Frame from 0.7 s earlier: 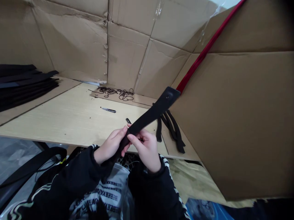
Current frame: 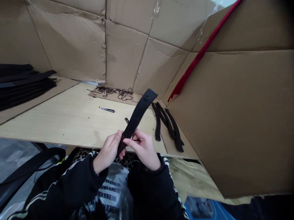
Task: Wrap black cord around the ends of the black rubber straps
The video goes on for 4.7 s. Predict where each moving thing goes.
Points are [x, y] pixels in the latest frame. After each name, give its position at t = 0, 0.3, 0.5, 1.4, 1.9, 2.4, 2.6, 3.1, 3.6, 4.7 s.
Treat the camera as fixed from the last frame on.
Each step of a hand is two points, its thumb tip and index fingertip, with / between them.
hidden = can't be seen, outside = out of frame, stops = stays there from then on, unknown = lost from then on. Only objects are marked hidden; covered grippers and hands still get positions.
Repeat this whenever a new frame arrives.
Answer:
black curved strap with dark fabric sleeve: [128, 133] [130, 139] [133, 133] [131, 136] [135, 132] [135, 144] [136, 134] [135, 131] [132, 138] [136, 135]
left hand: [123, 129]/[125, 149] [118, 128]/[123, 158] [127, 135]/[129, 148] [124, 133]/[133, 154] [127, 134]/[131, 147] [124, 131]/[131, 158] [127, 134]/[137, 142] [128, 141]/[131, 146] [123, 142]/[130, 159] [128, 133]/[135, 143]
right hand: [123, 139]/[126, 140] [125, 145]/[126, 139] [126, 138]/[133, 141] [125, 142]/[129, 143] [125, 140]/[131, 134] [123, 154]/[122, 150] [122, 145]/[131, 138] [129, 136]/[133, 140] [131, 144]/[125, 137] [129, 142]/[132, 137]

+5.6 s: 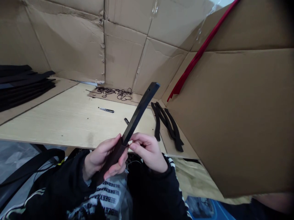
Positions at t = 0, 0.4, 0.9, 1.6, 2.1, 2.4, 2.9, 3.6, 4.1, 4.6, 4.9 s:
black curved strap with dark fabric sleeve: [126, 137] [127, 139] [124, 132] [124, 133] [124, 133] [114, 137] [99, 136] [74, 133] [84, 136] [98, 136] [102, 138]
thin black cord: hidden hidden hidden hidden [125, 144] [124, 147] [113, 150] [95, 144] [103, 148] hidden hidden
left hand: [121, 134]/[120, 163] [118, 133]/[115, 164] [121, 132]/[121, 150] [122, 134]/[127, 152] [125, 145]/[122, 142] [120, 147]/[116, 149] [110, 144]/[105, 148] [88, 140]/[83, 144] [98, 144]/[94, 148] [106, 148]/[104, 148] [106, 150]/[105, 150]
right hand: [128, 144]/[123, 142] [123, 144]/[119, 140] [123, 138]/[124, 140] [124, 138]/[125, 144] [127, 141]/[127, 126] [130, 138]/[126, 137] [133, 136]/[133, 134] [105, 110]/[107, 109] [121, 132]/[113, 132] [111, 157]/[113, 142] [111, 155]/[112, 154]

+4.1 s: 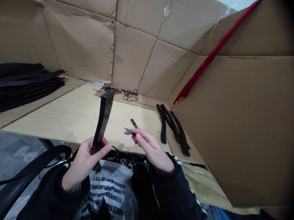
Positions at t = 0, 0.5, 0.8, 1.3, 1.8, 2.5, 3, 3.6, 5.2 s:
black curved strap with dark fabric sleeve: [98, 136] [111, 136] [115, 139] [117, 140] [114, 137] [121, 141] [125, 143] [127, 144] [121, 143]
thin black cord: [115, 149] hidden hidden hidden [124, 150] hidden hidden hidden [129, 153]
black-handled thread snips: hidden hidden hidden [138, 158] [144, 156] hidden hidden hidden [143, 150]
left hand: [111, 144]/[106, 148] [119, 149]/[117, 149] [119, 151]/[118, 151] [117, 152]/[116, 153] [121, 145]/[116, 148] [119, 154]/[119, 155] [121, 154]/[120, 155] [120, 153]/[121, 153] [126, 152]/[122, 156]
right hand: [134, 135]/[125, 134] [126, 158]/[128, 144] [126, 156]/[127, 156] [125, 151]/[128, 161] [137, 153]/[144, 161] [127, 153]/[130, 163] [130, 154]/[134, 164] [134, 155]/[134, 164] [138, 151]/[144, 151]

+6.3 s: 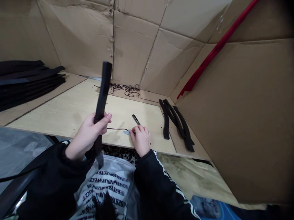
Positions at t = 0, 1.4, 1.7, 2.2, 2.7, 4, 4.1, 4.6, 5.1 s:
black curved strap with dark fabric sleeve: [100, 115] [119, 135] [121, 135] [123, 133] [122, 130] [127, 132] stops
thin black cord: [118, 129] [132, 146] stops
flat metal tucking blade: hidden hidden hidden hidden [144, 139] [161, 138] [161, 134] [157, 129] [150, 124]
left hand: [115, 116]/[109, 120] [134, 142]/[125, 141] [133, 146]/[126, 143] [128, 145]/[127, 137] [121, 129]/[126, 127] [124, 134]/[128, 137] stops

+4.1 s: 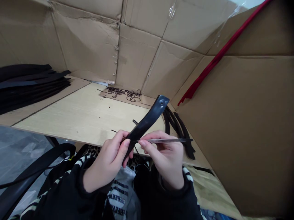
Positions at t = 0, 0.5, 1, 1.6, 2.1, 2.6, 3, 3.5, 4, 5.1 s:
black curved strap with dark fabric sleeve: [132, 137] [133, 138] [132, 137] [130, 137] [132, 138] [129, 137] [127, 136] [127, 134] [128, 136] [131, 141]
flat metal tucking blade: [164, 141] [160, 136] [154, 130] [149, 128] [149, 130] [144, 131] [139, 129] [135, 132] [136, 132] [156, 131]
left hand: [130, 139]/[132, 143] [131, 139]/[133, 144] [130, 139]/[133, 144] [128, 138]/[132, 142] [130, 138]/[134, 143] [128, 136]/[132, 141] [126, 134]/[131, 138] [126, 132]/[129, 138] [129, 134]/[132, 139] [127, 136]/[134, 142]
right hand: [138, 140]/[141, 143] [136, 137]/[140, 143] [135, 137]/[172, 108] [130, 137]/[154, 118] [145, 128]/[156, 117] [138, 130]/[147, 124] [132, 128]/[142, 122] [129, 131]/[135, 126] [130, 133]/[135, 125] [151, 127]/[161, 124]

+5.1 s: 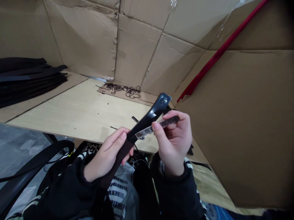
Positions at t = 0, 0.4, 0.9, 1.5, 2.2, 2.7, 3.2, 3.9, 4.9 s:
flat metal tucking blade: [157, 127] [157, 127] [150, 129] [140, 131] [164, 125] [155, 128] [155, 129] [147, 127] [143, 130]
left hand: [126, 132]/[134, 139] [127, 132]/[133, 137] [127, 132]/[134, 137] [131, 131]/[135, 136] [124, 129]/[129, 132] [127, 130]/[131, 135] [127, 130]/[132, 135] stops
right hand: [152, 123]/[162, 119] [154, 123]/[164, 119] [144, 125]/[153, 120] [134, 132]/[139, 127] [168, 118]/[172, 119] [154, 122]/[155, 124] [155, 123]/[155, 125] [142, 124]/[146, 126] [146, 121]/[149, 124]

